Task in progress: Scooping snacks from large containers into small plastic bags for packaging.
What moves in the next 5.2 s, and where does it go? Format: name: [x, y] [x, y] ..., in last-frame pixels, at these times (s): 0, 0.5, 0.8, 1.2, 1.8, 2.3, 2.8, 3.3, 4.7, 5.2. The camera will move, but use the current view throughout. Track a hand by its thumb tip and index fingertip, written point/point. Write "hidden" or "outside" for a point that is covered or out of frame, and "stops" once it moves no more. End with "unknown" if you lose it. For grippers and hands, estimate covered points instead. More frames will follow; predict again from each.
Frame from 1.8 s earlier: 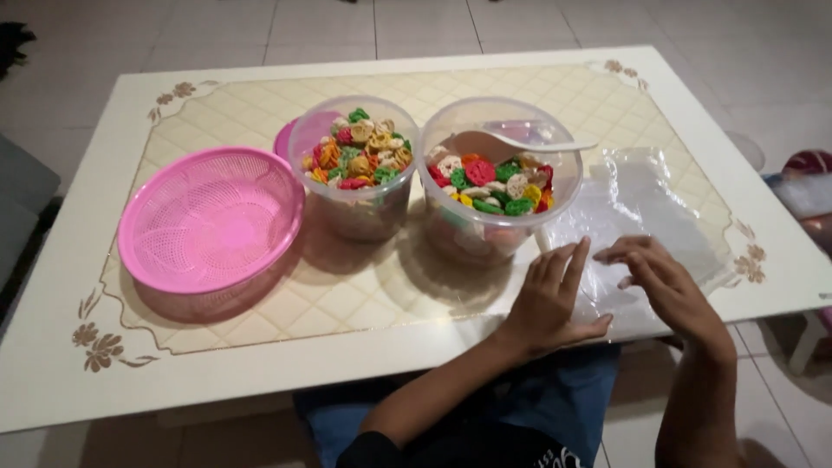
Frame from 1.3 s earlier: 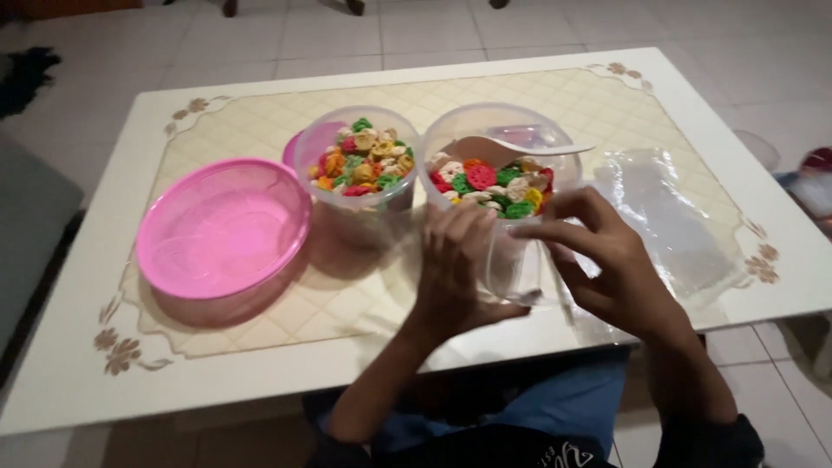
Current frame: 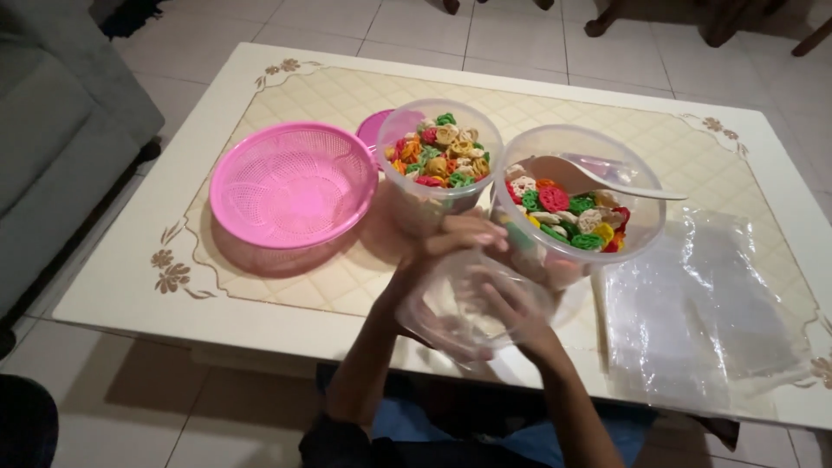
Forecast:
clear plastic bag: [471, 309] [432, 240] [443, 215] [428, 217] [424, 209] [429, 213] [434, 203] [432, 205] [430, 207] [433, 196]
white plastic spoon: [598, 183] [592, 177] [608, 174] [615, 178] [600, 198] [608, 166] [618, 167] [574, 195] [602, 166] [619, 147]
round red cracker: [554, 199] [554, 199] [554, 199] [554, 199] [543, 196] [535, 165] hidden hidden [390, 228] hidden
round green cracker: hidden hidden hidden hidden hidden hidden hidden [522, 191] [552, 169] hidden
left hand: [478, 283]/[490, 235] [513, 248]/[494, 146] [520, 233]/[511, 135] [504, 231]/[501, 136] [503, 223]/[494, 136] [529, 219]/[509, 139] [513, 212]/[485, 118] [504, 219]/[486, 123] [519, 210]/[496, 137] [505, 201]/[469, 115]
right hand: [463, 278]/[470, 268] [608, 196]/[605, 163] [616, 175]/[615, 174] [626, 185]/[634, 179] [604, 196]/[611, 195] [614, 163]/[622, 170] [623, 154]/[629, 167] [571, 194]/[578, 188] [599, 168]/[610, 177] [620, 137]/[633, 148]

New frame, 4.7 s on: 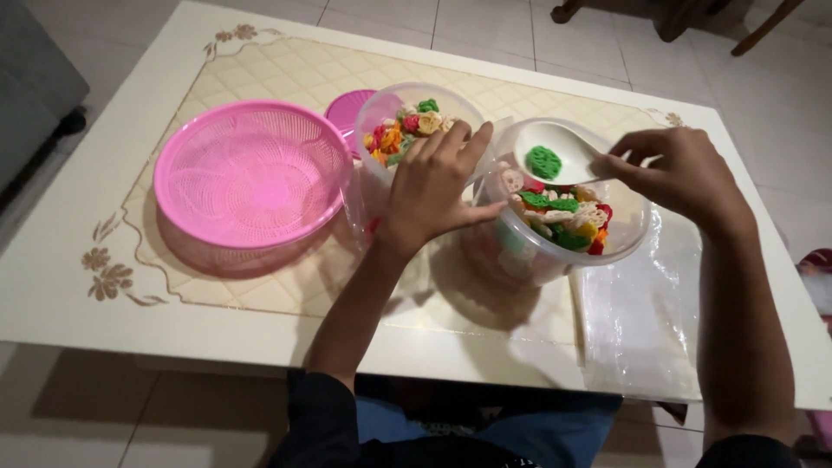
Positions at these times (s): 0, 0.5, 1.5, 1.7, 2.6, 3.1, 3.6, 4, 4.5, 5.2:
clear plastic bag: [413, 202] [419, 190] [413, 199] [415, 199] [437, 175] [432, 171] [440, 170] [429, 183] [424, 193] [422, 199]
white plastic spoon: [598, 162] [613, 143] [593, 175] [601, 153] [592, 196] [567, 198] [565, 203] [592, 191] [599, 179] [591, 201]
round white cracker: hidden hidden [539, 165] [543, 149] hidden hidden hidden hidden hidden hidden
left hand: [509, 206]/[487, 126] [496, 197]/[461, 101] [500, 200]/[481, 119] [506, 191]/[482, 121] [503, 185]/[466, 97] [496, 178]/[452, 93] [501, 182]/[463, 93] [497, 190]/[460, 100] [500, 199]/[466, 106] [505, 205]/[474, 114]
right hand: [594, 164]/[602, 173] [613, 131]/[625, 144] [595, 176]/[602, 177] [600, 153]/[618, 162] [587, 186]/[606, 204] [569, 193]/[565, 195] [566, 198]/[569, 202] [590, 181]/[602, 184] [589, 173]/[609, 179] [596, 195]/[604, 198]

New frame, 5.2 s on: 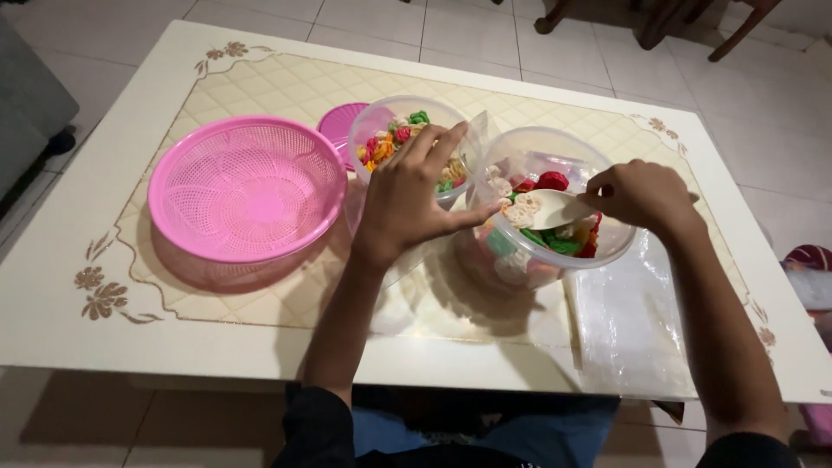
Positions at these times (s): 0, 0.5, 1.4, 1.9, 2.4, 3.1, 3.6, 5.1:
clear plastic bag: [419, 208] [417, 214] [448, 257] [462, 263] [480, 241] [515, 113] [523, 103] [512, 120]
white plastic spoon: [581, 205] [589, 181] [603, 177] [585, 199] stops
round red cracker: hidden hidden hidden [455, 293] [490, 286] [522, 200] [517, 185] [521, 202]
round green cracker: hidden hidden hidden hidden [474, 292] [491, 233] [502, 194] [500, 207]
round white cracker: [526, 205] [530, 183] hidden hidden hidden hidden hidden hidden
left hand: [500, 211]/[466, 125] [501, 210]/[475, 137] [468, 155]/[471, 170] [480, 161]/[457, 202] [482, 240]/[500, 179] [504, 237]/[493, 175] [497, 223]/[488, 179] [506, 195]/[497, 182]
right hand: [586, 199]/[593, 202] [591, 175]/[597, 181] [602, 167]/[609, 174] [519, 282]/[531, 265] [509, 251]/[518, 231] [500, 217]/[530, 185] [496, 212]/[513, 167] [491, 228]/[505, 182]

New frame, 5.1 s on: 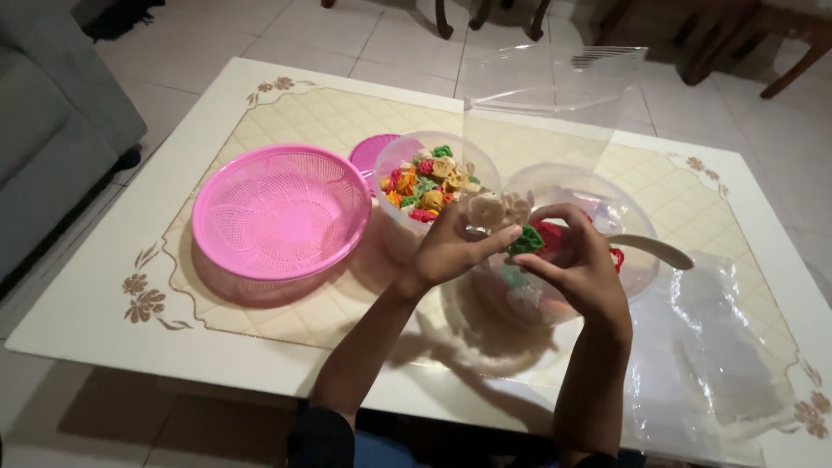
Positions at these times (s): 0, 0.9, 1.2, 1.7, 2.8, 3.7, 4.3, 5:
clear plastic bag: [539, 156] [562, 152] [554, 160] [566, 157] [561, 155] [594, 169] [590, 176] [563, 180]
round red cracker: [546, 237] [563, 240] [569, 238] [568, 239] [570, 243] [580, 249] [573, 252] [554, 262]
round green cracker: [525, 241] [547, 242] [552, 243] [551, 244] [550, 242] [548, 256] [542, 259] [529, 265]
left hand: [530, 229]/[522, 216] [531, 256]/[522, 213] [539, 267]/[541, 210] [537, 251]/[526, 222] [540, 252]/[527, 228] [547, 252]/[539, 196] [538, 240]/[528, 204] [522, 208]/[526, 205]
right hand: [515, 261]/[531, 215] [537, 266]/[543, 219] [536, 269]/[542, 221] [545, 264]/[547, 222] [533, 267]/[537, 234] [541, 251]/[555, 218] [530, 259]/[544, 240] [552, 241]/[544, 217]

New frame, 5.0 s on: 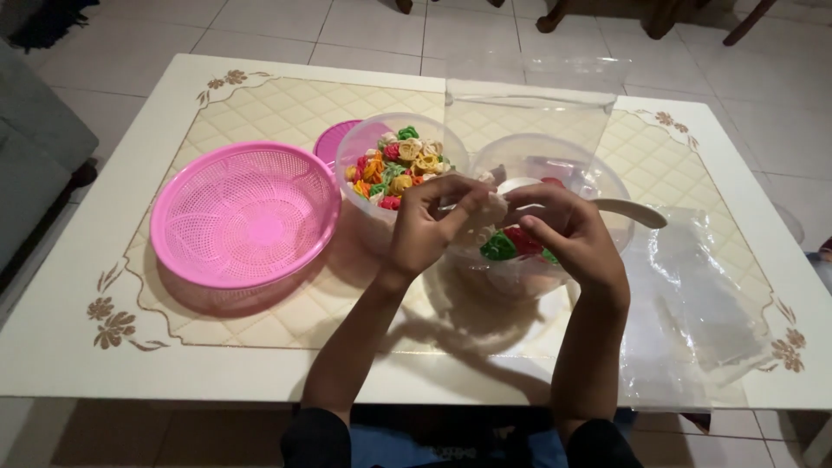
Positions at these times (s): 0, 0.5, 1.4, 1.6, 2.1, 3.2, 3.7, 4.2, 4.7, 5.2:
clear plastic bag: [523, 156] [533, 161] [533, 134] [529, 138] [533, 134] [518, 140] [521, 136] [526, 143] [499, 167] [435, 195]
round red cracker: [523, 241] [527, 247] [533, 218] [531, 219] hidden [534, 227] [534, 225] [535, 235] [508, 235] [460, 273]
round green cracker: [498, 247] [497, 261] hidden hidden hidden [498, 241] [501, 243] [502, 243] [481, 245] [442, 274]
left hand: [485, 190]/[489, 186] [489, 193]/[494, 187] [500, 232]/[486, 194] [497, 234]/[491, 191] [501, 233]/[496, 191] [495, 230]/[495, 199] [507, 236]/[504, 202] [500, 227]/[496, 202] [502, 215]/[418, 115] [494, 228]/[370, 130]
right hand: [518, 220]/[509, 196] [512, 213]/[507, 190] [503, 234]/[520, 186] [501, 239]/[517, 188] [506, 236]/[518, 186] [503, 238]/[509, 197] [507, 236]/[518, 204] [511, 263]/[514, 208] [485, 246]/[501, 223] [435, 292]/[447, 254]

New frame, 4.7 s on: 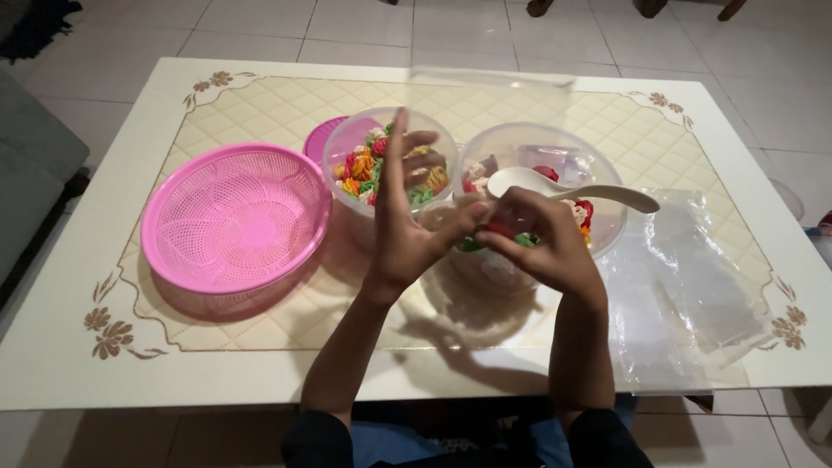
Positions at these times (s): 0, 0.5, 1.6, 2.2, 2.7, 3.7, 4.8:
clear plastic bag: [484, 162] [421, 194] [460, 234] [443, 299] [440, 297] [449, 300] [447, 297]
white plastic spoon: [572, 192] [572, 192] [572, 192] [572, 192] [565, 193] [540, 185] [539, 194]
round red cracker: [497, 231] [450, 272] [433, 291] [411, 359] stops
round green cracker: [469, 243] [431, 274] [422, 284] hidden hidden [410, 354] hidden
left hand: [487, 212]/[398, 113] [481, 225]/[350, 131] [511, 260]/[462, 146] [481, 336]/[434, 235] [473, 318]/[442, 239] [483, 324]/[449, 239] [480, 325]/[444, 236]
right hand: [474, 243]/[490, 219] [427, 292]/[437, 252] [538, 204]/[545, 200] [547, 214]/[549, 218] [569, 197]/[577, 194] [547, 184]/[544, 183] [543, 197]/[540, 186]

